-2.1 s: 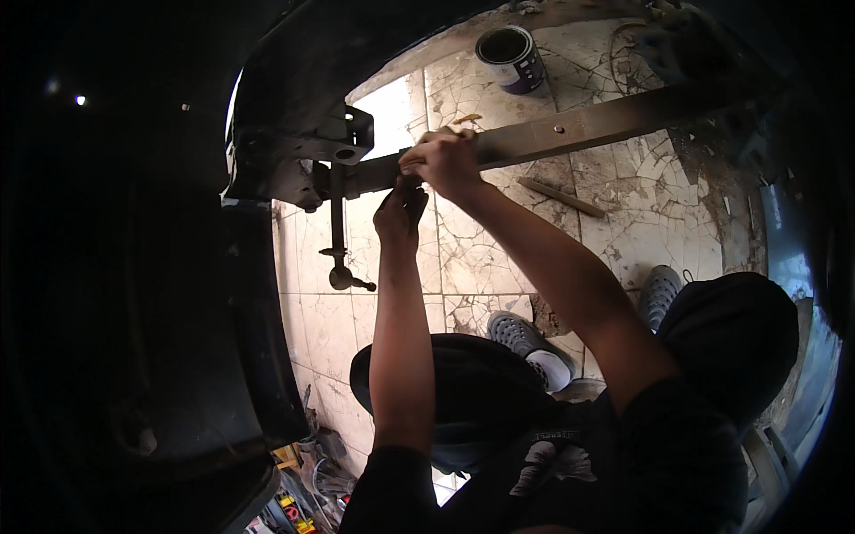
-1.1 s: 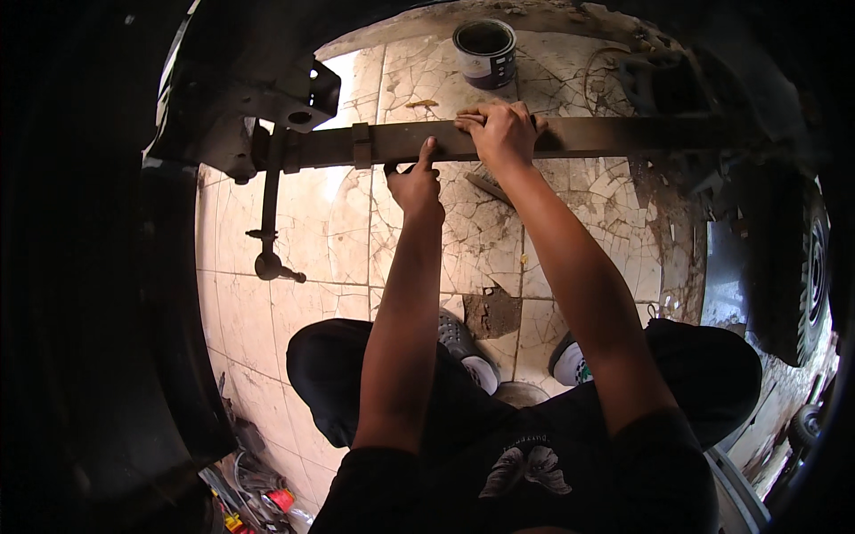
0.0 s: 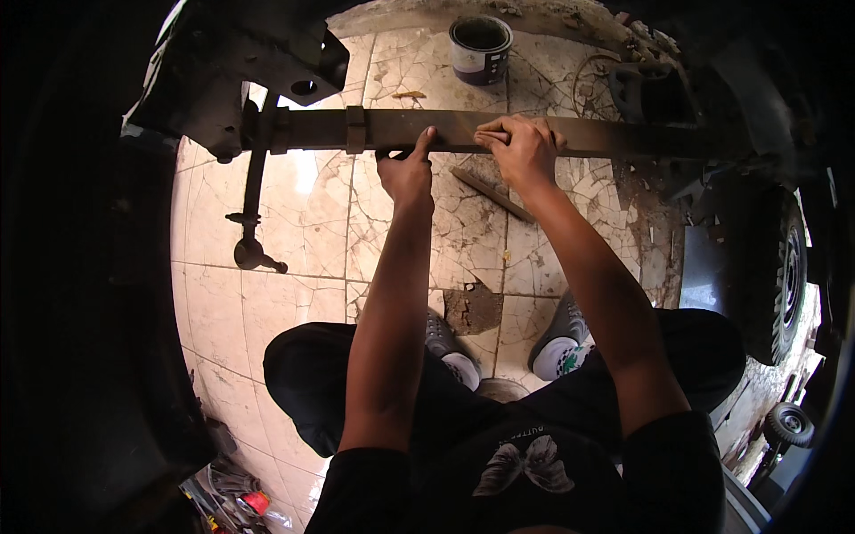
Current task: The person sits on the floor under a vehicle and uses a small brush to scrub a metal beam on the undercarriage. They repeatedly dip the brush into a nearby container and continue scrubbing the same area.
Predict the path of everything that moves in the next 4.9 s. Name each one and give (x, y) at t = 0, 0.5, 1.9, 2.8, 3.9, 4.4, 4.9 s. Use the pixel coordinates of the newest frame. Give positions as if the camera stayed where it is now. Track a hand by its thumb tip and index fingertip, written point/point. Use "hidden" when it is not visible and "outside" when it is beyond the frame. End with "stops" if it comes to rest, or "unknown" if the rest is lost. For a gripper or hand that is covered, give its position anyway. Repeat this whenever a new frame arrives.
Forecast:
small brown scrubbing pad (sandpaper-like brush): (493, 135) (497, 131) (484, 118) (487, 109) (487, 101) (483, 123) (489, 131)
left hand: (435, 130)/(401, 136) (437, 129)/(408, 138) (423, 113)/(419, 104) stops
right hand: (474, 135)/(483, 130) (480, 132)/(490, 127) (467, 117)/(477, 111) (473, 113)/(483, 110) (473, 111)/(483, 108) (470, 126)/(480, 123) (473, 130)/(483, 127)

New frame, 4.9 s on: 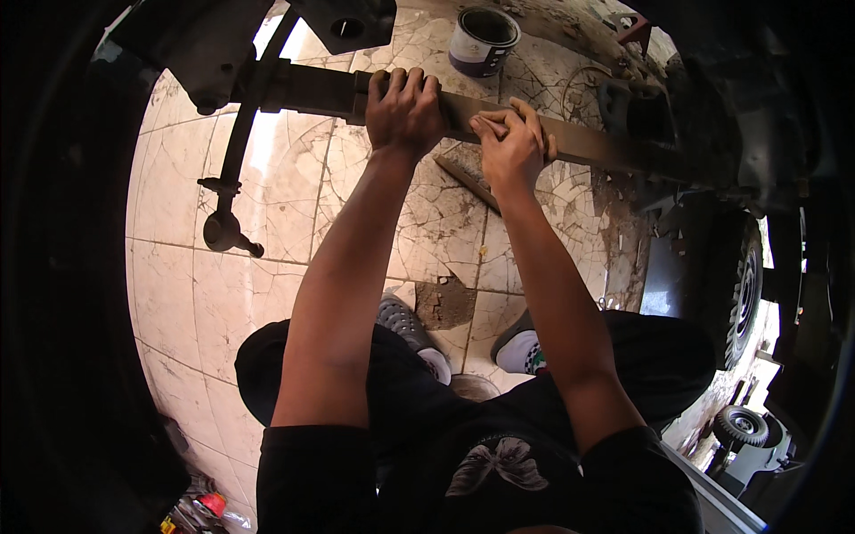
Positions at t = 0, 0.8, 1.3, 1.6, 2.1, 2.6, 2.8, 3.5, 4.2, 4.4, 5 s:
small brown scrubbing pad (sandpaper-like brush): (490, 124) (486, 115) (489, 92) (489, 116) (487, 92) (494, 127) (488, 99) (488, 113) (486, 123) (487, 107) (487, 107)
right hand: (474, 121)/(484, 119) (470, 112)/(479, 109) (473, 89)/(482, 90) (471, 111)/(480, 109) (471, 91)/(480, 89) (473, 124)/(483, 124) (472, 103)/(480, 103) (473, 112)/(484, 110) (468, 117)/(478, 117) (469, 103)/(480, 105) (472, 102)/(482, 103)

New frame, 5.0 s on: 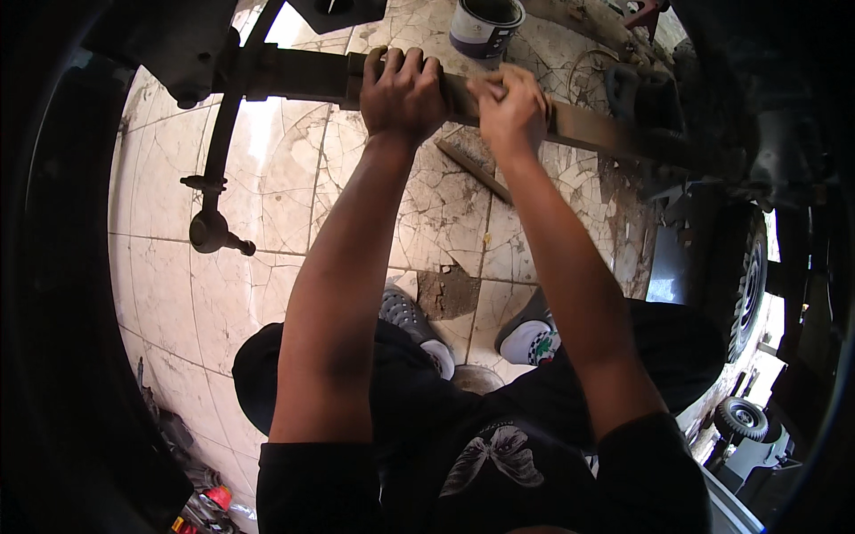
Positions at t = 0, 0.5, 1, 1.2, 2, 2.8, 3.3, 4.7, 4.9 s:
small brown scrubbing pad (sandpaper-like brush): (489, 88) (489, 81) (482, 103) (486, 76) (489, 76) (489, 89) (488, 118) (486, 106) (485, 85)
left hand: (434, 71)/(429, 69) (437, 69)/(427, 71) (431, 68)/(424, 67) (435, 74)/(429, 71) (433, 76)/(430, 71) (431, 75)/(428, 73) (429, 79)/(424, 71) (422, 93)/(422, 65) (425, 88)/(425, 60)
right hand: (473, 83)/(484, 85) (473, 81)/(483, 82) (465, 96)/(477, 96) (467, 81)/(479, 80) (470, 79)/(484, 79) (470, 86)/(483, 84) (468, 115)/(481, 111) (469, 102)/(481, 101) (470, 84)/(482, 84)

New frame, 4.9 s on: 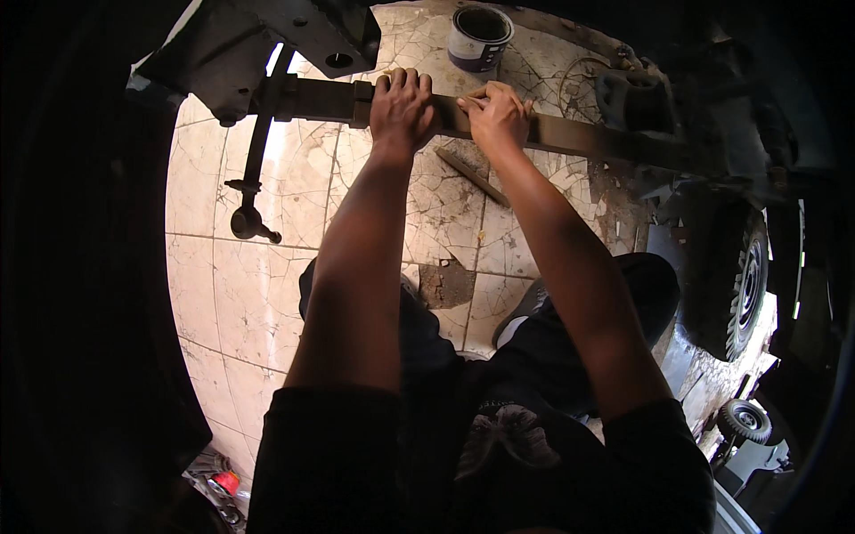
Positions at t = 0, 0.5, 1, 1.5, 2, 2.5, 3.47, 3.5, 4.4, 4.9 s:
small brown scrubbing pad (sandpaper-like brush): (474, 101) (477, 102) (479, 120) (485, 122) (497, 88) (549, 154) (544, 182) (548, 182) (573, 189) (568, 192)
left hand: (423, 105)/(422, 81) (426, 106)/(422, 89) (427, 104)/(421, 88) (433, 108)/(427, 95) (434, 110)/(429, 95) (428, 105)/(422, 91) (541, 193)/(536, 180) (543, 192)/(540, 180) (562, 199)/(569, 198) (555, 202)/(576, 199)
right hand: (461, 102)/(472, 101) (458, 106)/(468, 105) (461, 120)/(474, 115) (466, 114)/(481, 112) (500, 87)/(503, 89) (537, 154)/(535, 146) (554, 185)/(545, 176) (558, 186)/(549, 176) (591, 200)/(578, 177) (591, 199)/(575, 182)

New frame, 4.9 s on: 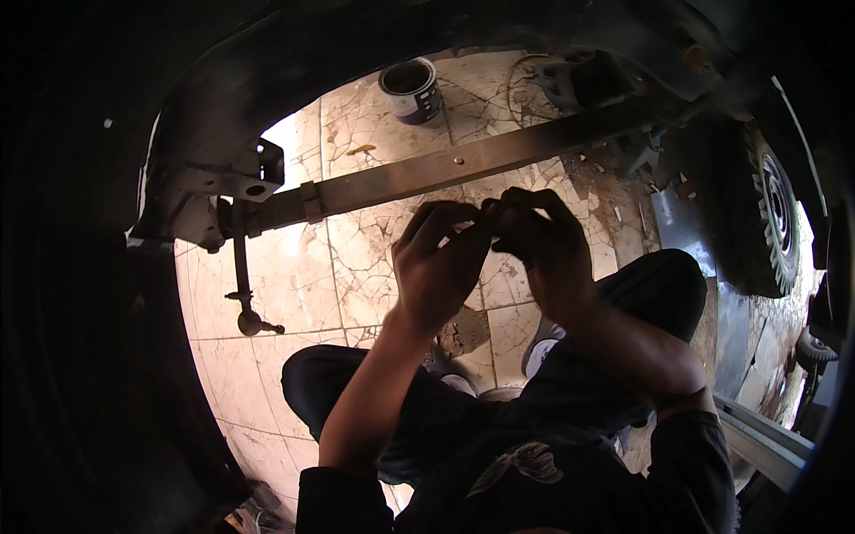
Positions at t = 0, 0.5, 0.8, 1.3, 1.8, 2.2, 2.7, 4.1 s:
small brown scrubbing pad (sandpaper-like brush): (489, 214) (443, 150) (415, 155) (404, 166) (409, 168) (409, 149) (415, 156) (415, 181)
left hand: (481, 228)/(493, 218) (364, 205)/(355, 181) (369, 191)/(352, 164) (375, 169)/(368, 175) (336, 159)/(334, 170) (337, 155)/(336, 173) (341, 155)/(345, 157) (348, 169)/(347, 180)
right hand: (512, 210)/(500, 199) (445, 160)/(441, 146) (407, 168)/(410, 152) (399, 175)/(400, 166) (394, 175)/(401, 166) (393, 156)/(405, 149) (400, 163)/(410, 158) (399, 186)/(408, 178)

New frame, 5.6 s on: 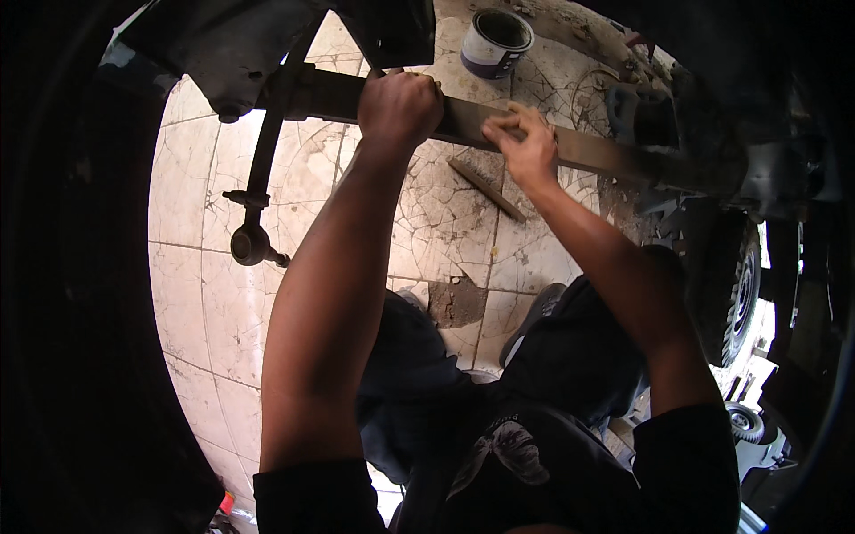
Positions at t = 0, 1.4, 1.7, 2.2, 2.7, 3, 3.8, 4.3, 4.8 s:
small brown scrubbing pad (sandpaper-like brush): (502, 128) (509, 132) (486, 108) (480, 98) (518, 115) (522, 109) (526, 124) (525, 126) (526, 116)
right hand: (483, 130)/(491, 124) (489, 133)/(499, 124) (473, 116)/(482, 110) (465, 103)/(476, 96) (500, 112)/(510, 111) (507, 107)/(519, 106) (505, 125)/(515, 123) (508, 119)/(521, 115) (507, 114)/(520, 111)

